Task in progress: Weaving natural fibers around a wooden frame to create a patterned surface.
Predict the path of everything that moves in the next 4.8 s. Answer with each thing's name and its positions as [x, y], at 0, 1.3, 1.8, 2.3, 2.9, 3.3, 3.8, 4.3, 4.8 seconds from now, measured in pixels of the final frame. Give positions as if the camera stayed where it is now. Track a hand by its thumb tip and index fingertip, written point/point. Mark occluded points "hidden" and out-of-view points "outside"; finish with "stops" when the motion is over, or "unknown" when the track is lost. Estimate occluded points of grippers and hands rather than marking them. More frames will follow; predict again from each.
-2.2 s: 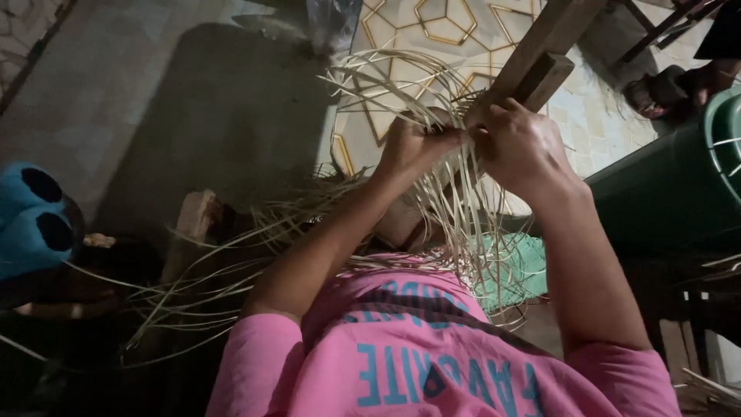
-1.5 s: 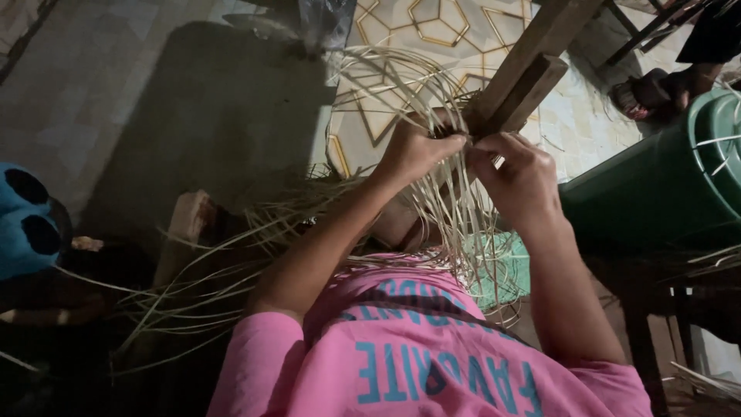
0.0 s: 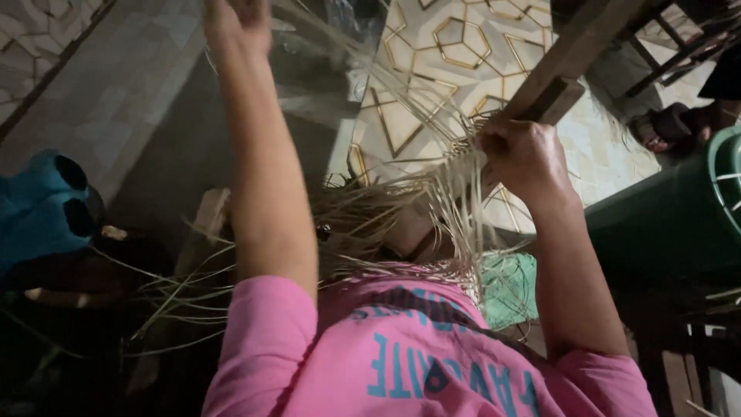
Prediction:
bunch of pale weaving fibers: [461, 169] [459, 173] [460, 177] [462, 174] [462, 177] [459, 177] [446, 180] [453, 183] [450, 186]
right hand: [492, 146]/[483, 138] [492, 148]/[483, 144] [494, 148]/[489, 150] [491, 156]/[484, 150] [489, 152]/[483, 147] [491, 147]/[492, 144] [453, 160]/[448, 152] [449, 159]/[447, 154] [449, 196]/[455, 186]

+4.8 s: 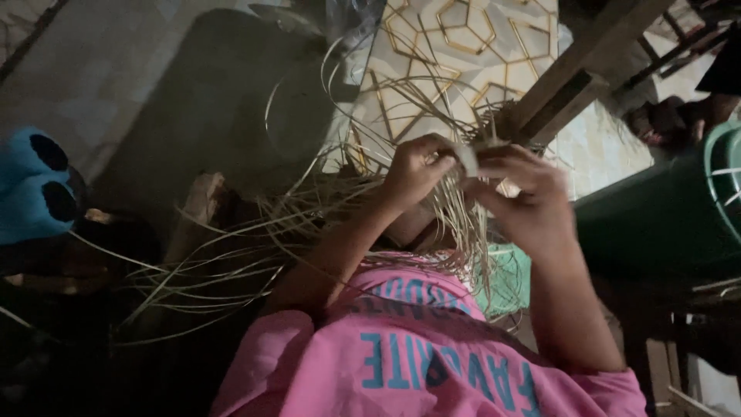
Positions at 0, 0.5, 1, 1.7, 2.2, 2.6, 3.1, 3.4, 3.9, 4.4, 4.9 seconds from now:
bunch of pale weaving fibers: [460, 171] [456, 174] [462, 176] [460, 170] [462, 174] [467, 177] [460, 173] [462, 174] [462, 175] [475, 171] [470, 170]
left hand: [453, 156]/[460, 153] [453, 158]/[459, 147] [456, 157]/[461, 152] [454, 156]/[456, 147] [461, 156]/[458, 158] [462, 158]/[463, 154] [458, 158]/[456, 151] [460, 155]/[456, 153] [466, 160]/[463, 157] stops
right hand: [461, 182]/[468, 173] [470, 170]/[472, 167] [469, 154]/[468, 157] [472, 160]/[481, 158] [476, 180]/[493, 188] [478, 151]/[480, 164] [464, 151]/[471, 145] [481, 182]/[487, 177] [481, 173]/[486, 172] [514, 141]/[518, 117] [502, 155]/[511, 157]

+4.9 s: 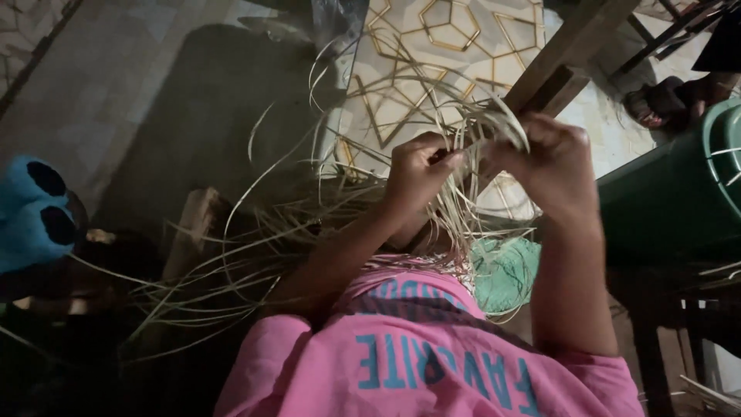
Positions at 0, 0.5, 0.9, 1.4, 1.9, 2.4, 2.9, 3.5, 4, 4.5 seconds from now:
bunch of pale weaving fibers: [460, 171] [455, 174] [463, 174] [465, 175] [465, 167] [468, 165] [466, 165] [464, 168] [468, 164] [473, 148]
left hand: [456, 160]/[449, 162] [459, 156]/[453, 163] [467, 160]/[463, 156] [467, 155]/[458, 162] [466, 153]/[449, 166] [474, 155]/[466, 146] [467, 143]/[460, 147] [473, 154]/[476, 140] [473, 153]/[472, 143] [486, 150]/[474, 153]
right hand: [489, 155]/[498, 157] [467, 173]/[502, 183] [478, 143]/[478, 155] [478, 141]/[489, 146] [496, 159]/[513, 150] [491, 147]/[502, 139] [493, 156]/[509, 158] [480, 172]/[484, 178] [483, 161]/[489, 163] [499, 137]/[509, 139]

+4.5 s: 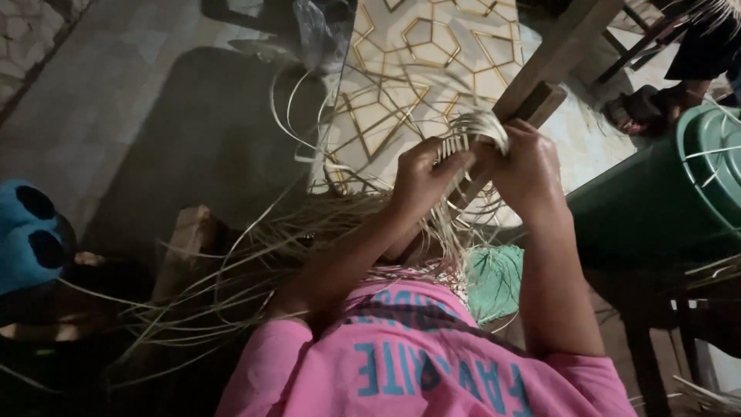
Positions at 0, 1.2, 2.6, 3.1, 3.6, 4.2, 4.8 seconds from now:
bunch of pale weaving fibers: [456, 160] [460, 172] [455, 163] [462, 171] [451, 184] [436, 163] [439, 165]
left hand: [468, 161]/[457, 164] [466, 164]/[462, 161] outside outside [360, 19]/[367, 16] [411, 163]/[405, 148] [428, 162]/[426, 170]
right hand: [479, 148]/[489, 150] [487, 195]/[491, 183] [569, 158]/[576, 111] outside [528, 203]/[532, 181] [498, 203]/[491, 187] [473, 162]/[462, 149]

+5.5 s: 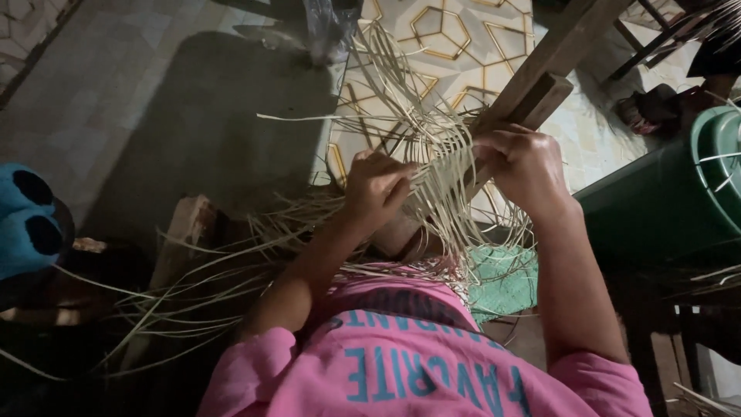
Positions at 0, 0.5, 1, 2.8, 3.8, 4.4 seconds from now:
bunch of pale weaving fibers: [446, 164] [448, 166] [458, 165] [439, 158] [438, 179] [446, 179]
left hand: [407, 176]/[415, 172] [397, 166]/[397, 143] [466, 133]/[461, 129] [209, 75]/[181, 100] [457, 137]/[463, 146] [448, 146]/[449, 154]
right hand: [488, 151]/[470, 144] [498, 153]/[474, 145] [477, 150]/[469, 140] [475, 151]/[467, 134] [478, 149]/[460, 145] [471, 153]/[462, 147]

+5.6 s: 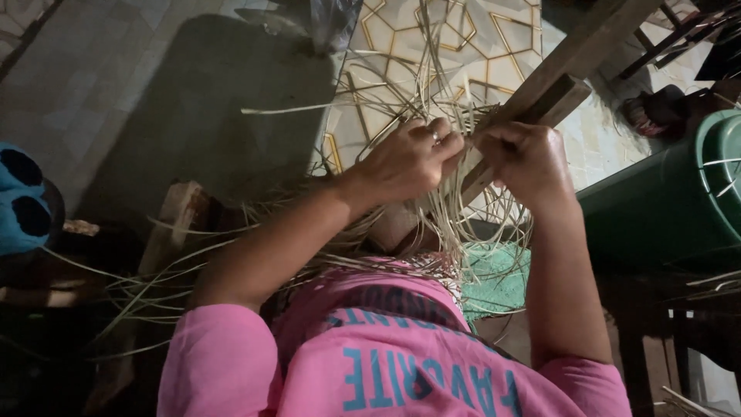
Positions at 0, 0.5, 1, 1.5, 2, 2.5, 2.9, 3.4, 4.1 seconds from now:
left hand: [452, 148]/[447, 147] [440, 158]/[425, 152] [476, 147]/[442, 150] [475, 144]/[454, 162] [465, 147]/[462, 133] [470, 134]/[454, 118] [468, 120]/[459, 113] [444, 21]/[426, 35] [577, 157]/[613, 3]
right hand: [482, 147]/[477, 143] [485, 145]/[486, 142] [485, 143]/[493, 138] [487, 162]/[488, 159] [489, 110]/[487, 111] [527, 146]/[516, 128] [510, 146]/[496, 124] [484, 148]/[477, 141] [501, 154]/[487, 148]

